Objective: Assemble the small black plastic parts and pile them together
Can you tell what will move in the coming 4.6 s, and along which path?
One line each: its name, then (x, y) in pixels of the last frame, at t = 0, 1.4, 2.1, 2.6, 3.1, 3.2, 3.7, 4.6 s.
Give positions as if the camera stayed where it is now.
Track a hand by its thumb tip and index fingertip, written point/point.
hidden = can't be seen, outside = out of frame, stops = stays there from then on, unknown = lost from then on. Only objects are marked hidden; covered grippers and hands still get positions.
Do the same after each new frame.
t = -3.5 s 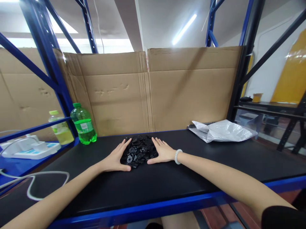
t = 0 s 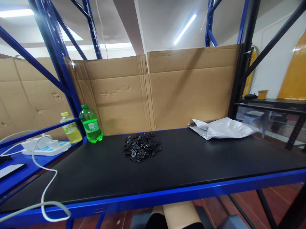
small black plastic clip: hidden hidden (165, 144) (162, 142) (164, 142) (164, 142) (164, 142) (170, 130)

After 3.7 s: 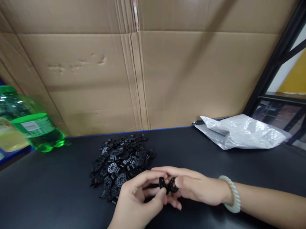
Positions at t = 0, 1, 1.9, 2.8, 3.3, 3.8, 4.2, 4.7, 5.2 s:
small black plastic clip: (168, 185) (178, 150) stops
small black plastic clip: hidden hidden (166, 185) (169, 193) (170, 196) (172, 192) (176, 189) (183, 154) (180, 155)
right hand: (171, 184)/(151, 175) (180, 147)/(173, 140) (170, 182)/(170, 185) (167, 201)/(161, 187) (169, 197)/(158, 201) (170, 189)/(160, 203) (183, 203)/(168, 182) (186, 158)/(178, 151) (162, 182)/(156, 177)

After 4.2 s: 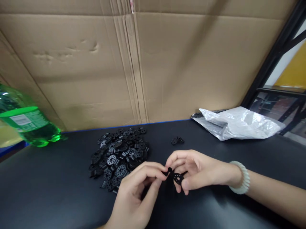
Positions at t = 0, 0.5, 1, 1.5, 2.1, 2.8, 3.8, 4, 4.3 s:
small black plastic clip: (175, 176) (182, 144) (179, 145) stops
small black plastic clip: hidden hidden hidden (137, 162) (168, 188) (170, 195) (170, 179) (170, 161) (179, 128)
left hand: (158, 178)/(166, 182) (160, 185)/(172, 187) (179, 224)/outside (159, 199)/(170, 201) (168, 196)/(172, 181) (172, 203)/(181, 187) (159, 184)/(167, 188) (162, 197)/(175, 198) (166, 197)/(182, 199)
right hand: (182, 190)/(167, 171) (184, 148)/(177, 142) (161, 172)/(155, 167) (150, 162)/(149, 165) (177, 190)/(175, 187) (169, 200)/(153, 184) (176, 191)/(157, 185) (177, 160)/(168, 156) (183, 128)/(179, 126)

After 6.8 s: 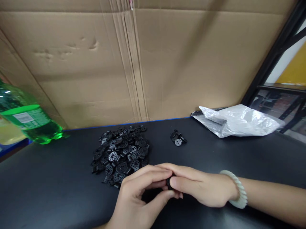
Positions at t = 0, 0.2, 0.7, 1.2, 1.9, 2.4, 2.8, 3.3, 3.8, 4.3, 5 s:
small black plastic clip: (169, 183) (170, 183) (170, 182) (168, 180) (170, 168) (179, 131) hidden hidden hidden hidden hidden
small black plastic clip: hidden hidden hidden hidden hidden hidden hidden hidden (164, 176) (161, 179) (165, 182)
left hand: (173, 193)/(178, 180) (175, 193)/(180, 181) (167, 193)/(175, 178) (163, 186)/(170, 177) (157, 178)/(168, 183) (168, 203)/(188, 207) (135, 178)/(140, 176) (138, 171)/(141, 168) (151, 210)/(163, 194) (164, 186)/(162, 176) (164, 188)/(172, 177)
right hand: (168, 180)/(157, 187) (168, 178)/(164, 189) (167, 180)/(165, 187) (167, 185)/(163, 185) (172, 176)/(160, 165) (182, 131)/(175, 127) (178, 151)/(169, 153) (169, 168)/(163, 169) (168, 175)/(163, 171) (167, 183)/(168, 184) (164, 187)/(152, 174)

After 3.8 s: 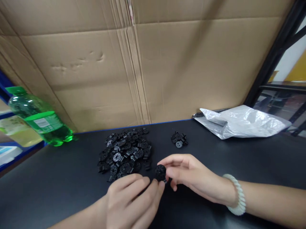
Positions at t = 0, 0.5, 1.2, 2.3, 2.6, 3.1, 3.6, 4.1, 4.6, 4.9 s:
small black plastic clip: (161, 173) (159, 176) (162, 179) (159, 172) (162, 169) (176, 134) (160, 145) stops
small black plastic clip: hidden hidden hidden hidden hidden hidden hidden hidden (161, 167) (162, 173)
left hand: (149, 203)/(162, 191) (163, 185)/(160, 175) (163, 186)/(169, 175) (151, 170)/(155, 166) (155, 179)/(161, 180) (160, 189)/(171, 189) (146, 175)/(153, 169) (150, 168)/(153, 166) (153, 179)/(160, 176) (159, 182)/(165, 188)
right hand: (165, 173)/(161, 170) (165, 181)/(166, 182) (162, 184)/(152, 173) (170, 189)/(152, 165) (164, 180)/(157, 170) (179, 130)/(174, 128) (177, 150)/(169, 150) (170, 163)/(164, 166) (165, 171)/(160, 159) (161, 183)/(157, 174)

